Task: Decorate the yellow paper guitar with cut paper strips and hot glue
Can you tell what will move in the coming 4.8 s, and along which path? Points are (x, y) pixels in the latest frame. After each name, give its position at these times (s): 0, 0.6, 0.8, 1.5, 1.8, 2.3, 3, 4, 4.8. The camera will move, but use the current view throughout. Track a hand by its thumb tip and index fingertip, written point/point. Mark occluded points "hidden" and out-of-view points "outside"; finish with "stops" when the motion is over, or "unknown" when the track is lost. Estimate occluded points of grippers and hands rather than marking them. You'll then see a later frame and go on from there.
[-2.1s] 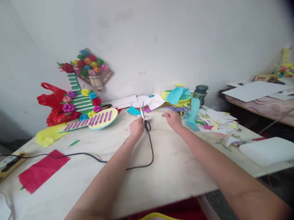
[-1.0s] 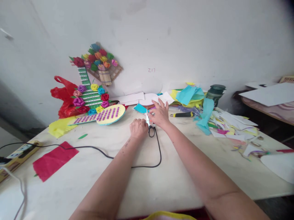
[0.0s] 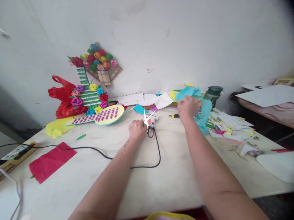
black-handled scissors: (147, 122) (145, 122) (145, 122) (147, 122) (144, 120) (143, 115) (167, 114) stops
left hand: (143, 124)/(143, 125) (141, 123)/(142, 125) (142, 123)/(142, 125) (143, 124)/(143, 126) (141, 121)/(142, 124) (144, 118)/(146, 115) (138, 116)/(141, 116) (138, 117)/(143, 122) (124, 119)/(127, 121)
right hand: (181, 101)/(179, 102) (160, 107)/(161, 112) (145, 115)/(147, 118) (152, 109)/(153, 111) (158, 107)/(158, 111) (142, 123)/(142, 121) (170, 117)/(168, 118) (170, 113)/(170, 112) (153, 111)/(153, 112)

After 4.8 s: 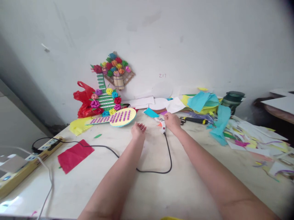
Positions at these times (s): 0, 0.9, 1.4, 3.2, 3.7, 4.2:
yellow paper guitar with purple strips: (116, 119) (115, 118) (116, 119) hidden (139, 107) (139, 108)
left hand: (136, 121)/(138, 124) (112, 126)/(116, 128) (113, 126)/(117, 128) unknown
right hand: (165, 116)/(165, 116) (127, 122)/(127, 123) (129, 121)/(127, 122) (138, 127)/(137, 128) (142, 124)/(141, 123) (140, 122)/(139, 121)

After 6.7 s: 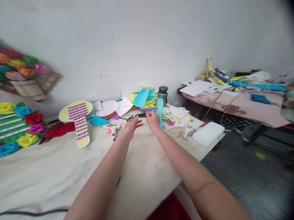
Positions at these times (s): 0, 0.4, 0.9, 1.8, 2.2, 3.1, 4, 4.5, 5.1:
small white paper piece: hidden hidden hidden (177, 113) (165, 100) (119, 124) (85, 135) (75, 137) (80, 136)
left hand: (139, 116)/(140, 118) (149, 118)/(150, 119) (148, 119)/(150, 120) (149, 120)/(151, 121) (148, 118)/(150, 119) (116, 126)/(118, 130) (82, 141)/(87, 143) (72, 143)/(79, 143) (75, 142)/(82, 144)
right hand: (148, 113)/(146, 115) (172, 111)/(176, 108) (180, 113)/(181, 113) (174, 111)/(180, 112) (169, 100)/(167, 103) (129, 115)/(127, 117) (129, 123)/(127, 127) (118, 129)/(119, 132) (131, 122)/(131, 120)

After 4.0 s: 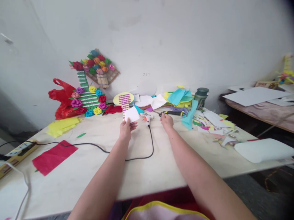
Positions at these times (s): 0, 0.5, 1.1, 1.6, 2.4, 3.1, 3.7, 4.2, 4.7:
black-handled scissors: (159, 114) (159, 114) (159, 113) (157, 112) (136, 123) (143, 118) (143, 117) (142, 117) (142, 119)
small white paper piece: (132, 114) (125, 114) (127, 114) (128, 113) (126, 117) (135, 119) (132, 117) (133, 121) (126, 119)
left hand: (129, 117)/(132, 120) (123, 117)/(126, 119) (125, 117)/(128, 120) (127, 116)/(129, 118) (123, 119)/(125, 120) (129, 120)/(132, 121) (133, 121)/(133, 120) (130, 121)/(132, 120) (126, 119)/(126, 117)
right hand: (162, 115)/(159, 119) (152, 118)/(152, 120) (163, 115)/(162, 114) (158, 115)/(158, 114) (133, 123)/(136, 126) (136, 121)/(142, 118) (138, 121)/(142, 118) (137, 123)/(140, 118) (139, 119)/(140, 121)

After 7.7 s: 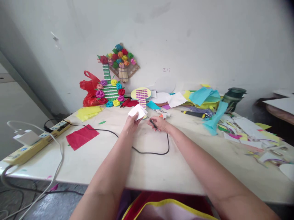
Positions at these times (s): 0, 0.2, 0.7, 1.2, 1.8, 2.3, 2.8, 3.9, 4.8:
right hand: (147, 123)/(148, 124) (146, 123)/(147, 124) (148, 124)/(149, 125) (148, 124)/(149, 125) (148, 124)/(149, 126) (147, 125)/(149, 126) (148, 125)/(148, 125) (149, 124)/(149, 124) (148, 125)/(151, 114)

